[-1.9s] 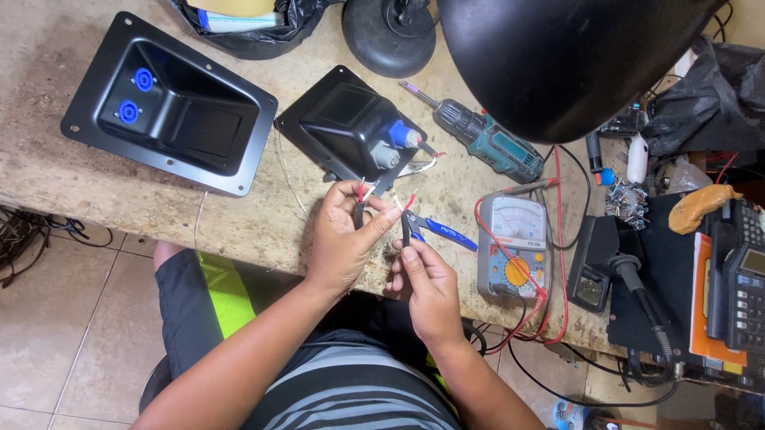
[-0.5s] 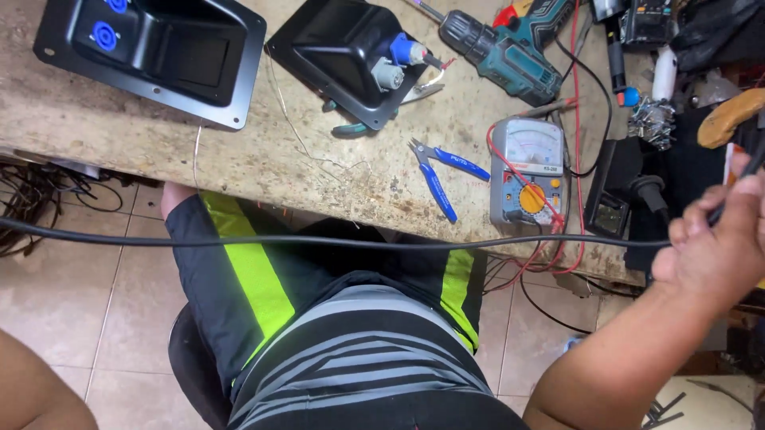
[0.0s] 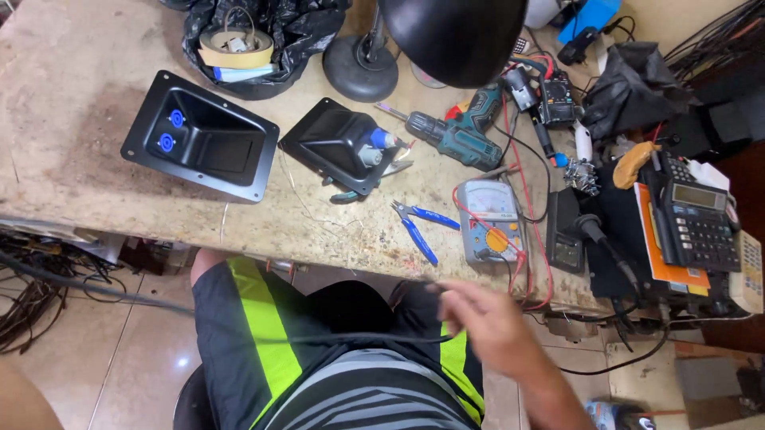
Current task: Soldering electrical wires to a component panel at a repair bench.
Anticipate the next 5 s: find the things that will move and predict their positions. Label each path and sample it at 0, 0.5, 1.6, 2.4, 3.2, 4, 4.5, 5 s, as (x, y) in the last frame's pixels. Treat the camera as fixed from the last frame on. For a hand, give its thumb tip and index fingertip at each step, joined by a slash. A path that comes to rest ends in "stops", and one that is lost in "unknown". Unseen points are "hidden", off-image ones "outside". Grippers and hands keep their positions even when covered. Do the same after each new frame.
black cable with red and white wire ends: (215, 320) (159, 240) (186, 218) (188, 201) (184, 200) (194, 203) (211, 192) (205, 204)
left hand: (80, 62)/(102, 65) (348, 137)/(350, 137) (372, 128)/(376, 120) (363, 110)/(367, 101) (368, 112)/(373, 104) (384, 130)/(387, 120) (397, 88)/(402, 85) (409, 129)/(413, 127)
right hand: (456, 295)/(438, 289) (402, 256)/(410, 232) (434, 199)/(447, 193) (416, 166)/(423, 160) (430, 153)/(425, 154) (431, 152)/(431, 151) (434, 157)/(436, 145) (422, 127)/(425, 115)

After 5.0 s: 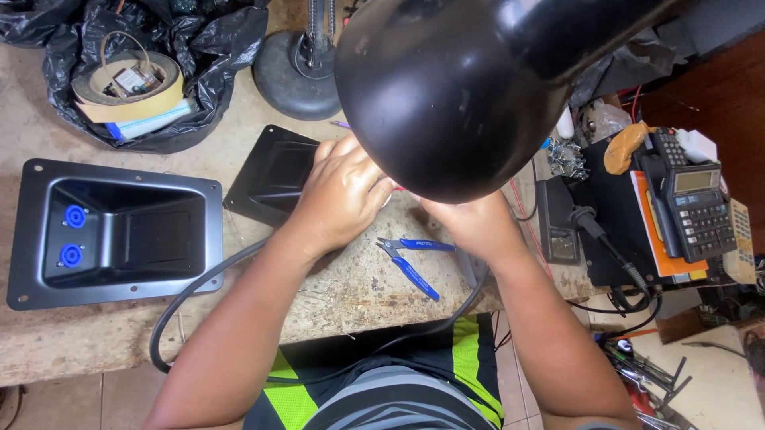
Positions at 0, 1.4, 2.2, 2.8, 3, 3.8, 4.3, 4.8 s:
left hand: (391, 179)/(393, 171) (404, 185)/(396, 177) (403, 185)/(398, 180) (395, 184)/(393, 175) (395, 195)/(392, 192) (390, 186)/(386, 183) (390, 184)/(381, 184) (393, 184)/(378, 186)
right hand: (409, 184)/(410, 167) (404, 207)/(411, 186) (404, 200)/(410, 177) (410, 202)/(411, 194) (418, 198)/(420, 187) (407, 172)/(399, 184) (410, 178)/(401, 182) (406, 180)/(394, 186)

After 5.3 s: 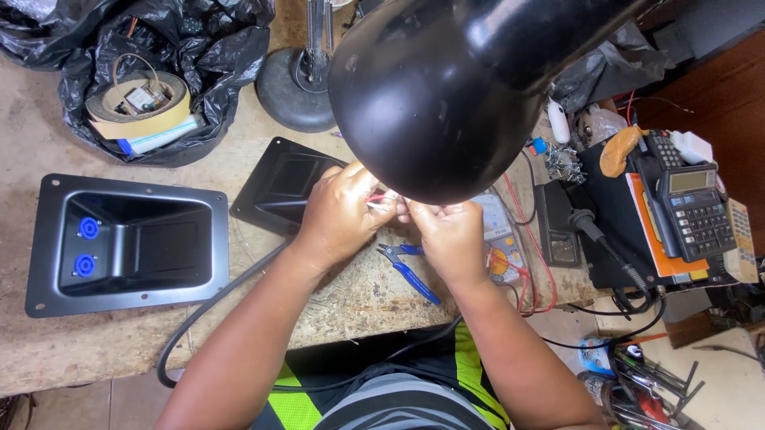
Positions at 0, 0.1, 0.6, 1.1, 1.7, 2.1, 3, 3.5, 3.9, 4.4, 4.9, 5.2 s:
black cable with red and white wire ends: (161, 371) (161, 371) (160, 374) (160, 376) (161, 380) (163, 380) (160, 374) (178, 362) (173, 369) (165, 372) (164, 380) (165, 379)
left hand: (397, 194)/(385, 187) (395, 196)/(386, 189) (397, 198)/(390, 191) (396, 194)/(392, 188) (395, 192)/(392, 191) (394, 192)/(390, 191) (390, 195)/(385, 197) (390, 196)/(373, 196) (388, 193)/(370, 200) (384, 194)/(374, 199) (388, 195)/(375, 202) (384, 193)/(377, 196)
right hand: (409, 194)/(402, 194) (412, 193)/(406, 193) (414, 194)/(407, 198) (410, 186)/(399, 199) (410, 190)/(408, 187) (408, 185)/(394, 194) (403, 171)/(392, 178) (404, 193)/(398, 198) (404, 195)/(399, 196) (413, 198)/(413, 207) (402, 195)/(411, 205) (406, 197)/(405, 208)

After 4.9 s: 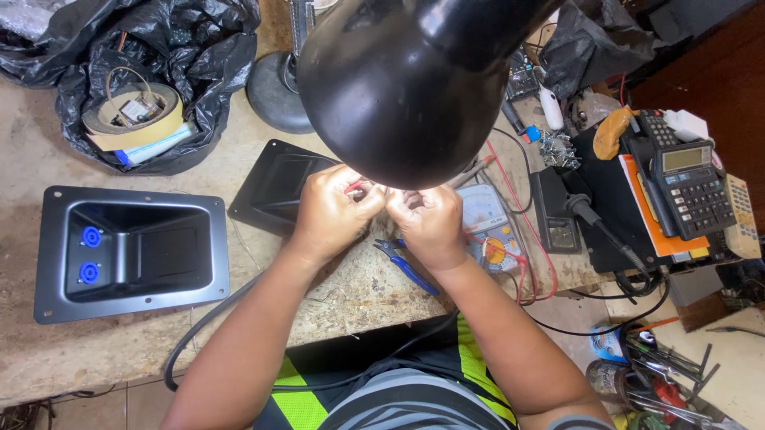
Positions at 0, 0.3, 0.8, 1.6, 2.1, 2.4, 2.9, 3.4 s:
right hand: (394, 188)/(404, 197) (398, 189)/(398, 200) (403, 188)/(405, 190) (392, 188)/(400, 194) (395, 191)/(387, 196) stops

